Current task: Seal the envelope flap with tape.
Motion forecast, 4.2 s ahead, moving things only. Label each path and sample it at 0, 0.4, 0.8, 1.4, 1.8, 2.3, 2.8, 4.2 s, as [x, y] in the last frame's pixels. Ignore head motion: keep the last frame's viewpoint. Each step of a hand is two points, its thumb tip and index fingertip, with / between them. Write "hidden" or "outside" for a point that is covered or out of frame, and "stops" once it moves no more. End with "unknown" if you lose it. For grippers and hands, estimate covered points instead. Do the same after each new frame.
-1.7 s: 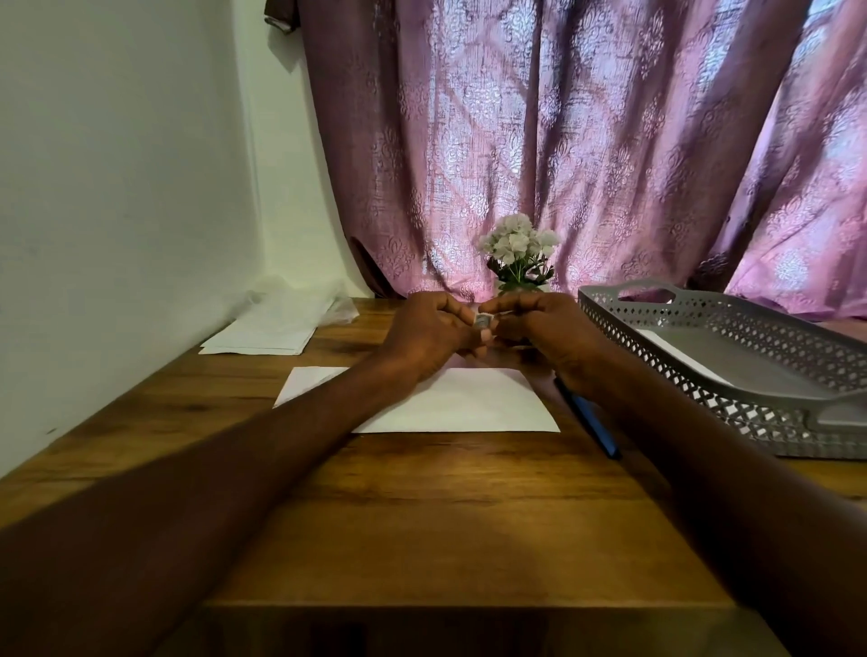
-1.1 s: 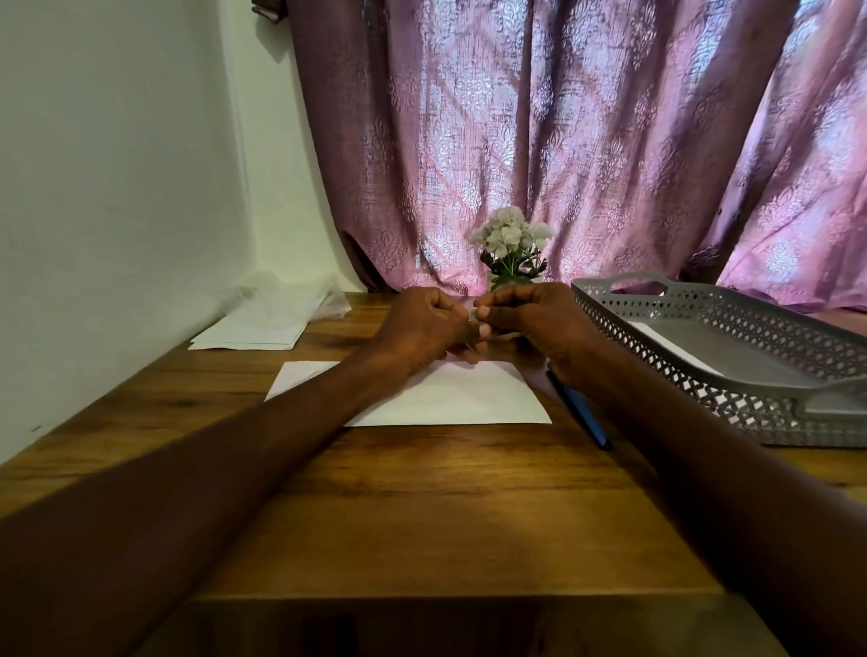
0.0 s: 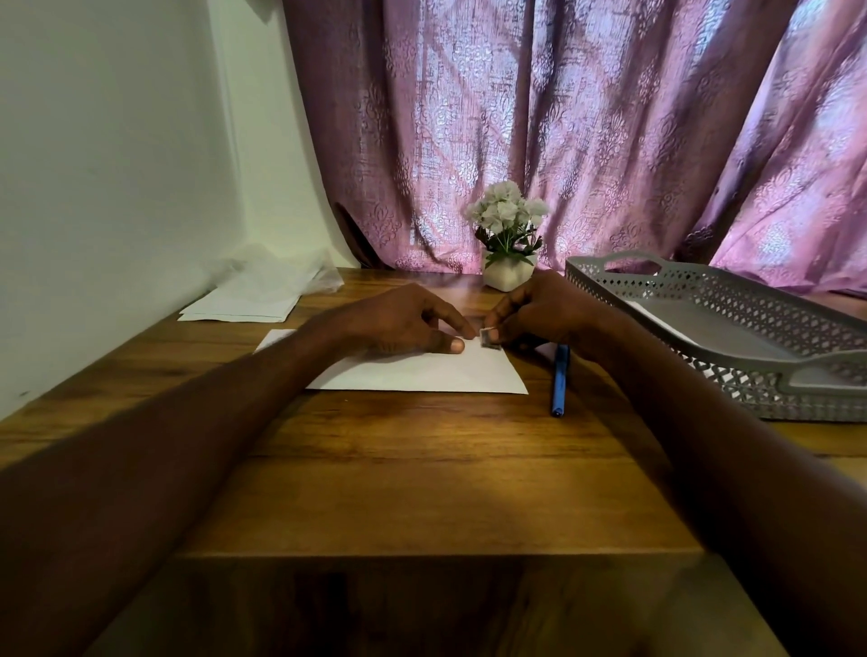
right hand: [503, 338]/[497, 331] [500, 337]/[497, 330] [497, 340]/[496, 332] [483, 343]/[486, 333] [482, 342]/[488, 330] [500, 332]/[503, 329] [493, 332]/[504, 334] [500, 343]/[497, 337]

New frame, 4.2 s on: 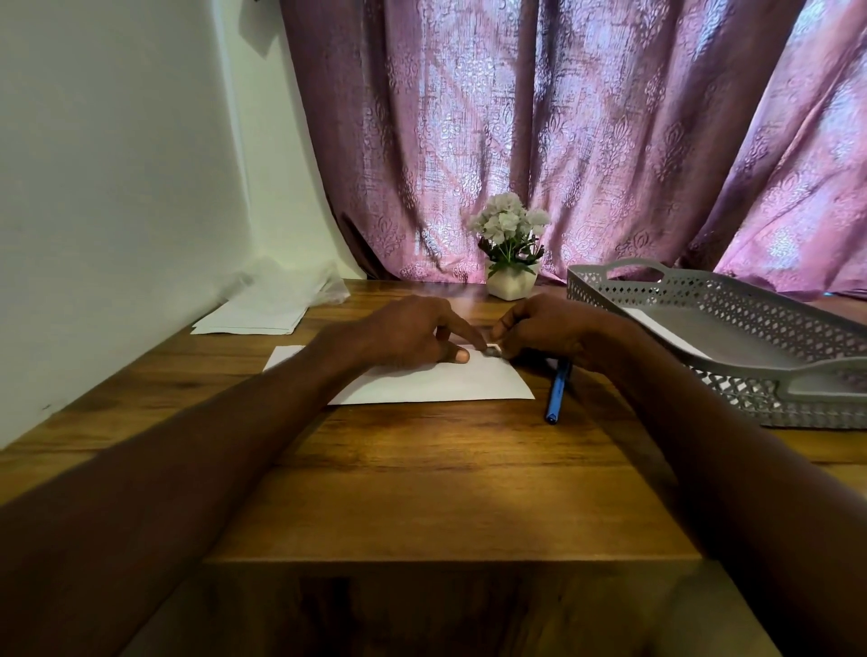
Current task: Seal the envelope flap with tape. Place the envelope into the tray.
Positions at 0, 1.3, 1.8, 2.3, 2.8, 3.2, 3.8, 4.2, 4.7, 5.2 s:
white envelope: [404, 374] [404, 374] [404, 374] [404, 374] [404, 374] [395, 366] [379, 358] [387, 333] [447, 224] [649, 161]
small piece of tape: [492, 351] [494, 351] [489, 351] [493, 352] hidden hidden hidden hidden hidden [737, 253]
left hand: [468, 355]/[486, 340] [470, 354]/[486, 341] [469, 354]/[482, 341] [469, 356]/[482, 341] [452, 319]/[459, 315] [360, 321]/[323, 302] [331, 339]/[275, 322] [305, 300]/[275, 271] [336, 200]/[327, 197] [548, 107]/[543, 80]
right hand: [501, 350]/[499, 344] [499, 343]/[502, 341] [501, 355]/[500, 342] [512, 359]/[496, 344] [468, 318]/[469, 327] [404, 353]/[415, 322] [393, 379]/[403, 315] [418, 314]/[424, 278] [498, 186]/[496, 178] [711, 150]/[712, 143]

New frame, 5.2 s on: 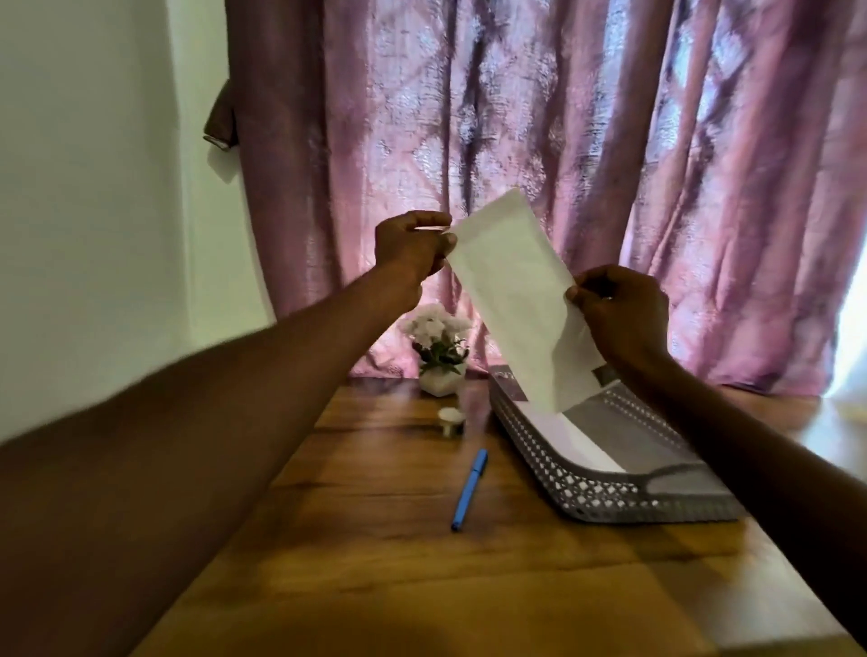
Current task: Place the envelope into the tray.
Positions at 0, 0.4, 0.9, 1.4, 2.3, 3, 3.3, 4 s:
white envelope: [531, 301] [571, 405] [570, 437] stops
small piece of tape: [604, 374] [652, 465] hidden hidden hidden hidden hidden hidden
small tape roll: [451, 421] [451, 421] hidden hidden hidden [403, 417] stops
blue pen: [469, 489] [469, 489] [469, 489] [469, 489] [469, 489] [469, 489] [469, 489] [450, 430]
left hand: [454, 254]/[450, 234] [500, 350]/[502, 337] [508, 376]/[509, 375] [519, 394]/[503, 388] [366, 439]/[356, 398] [369, 445]/[351, 416] stops
right hand: [576, 294]/[577, 288] [605, 408]/[605, 398] [600, 448]/[611, 442] [574, 447]/[592, 443] [444, 417]/[466, 401] [394, 413]/[414, 403] [464, 437]/[477, 436] [454, 431]/[461, 432]

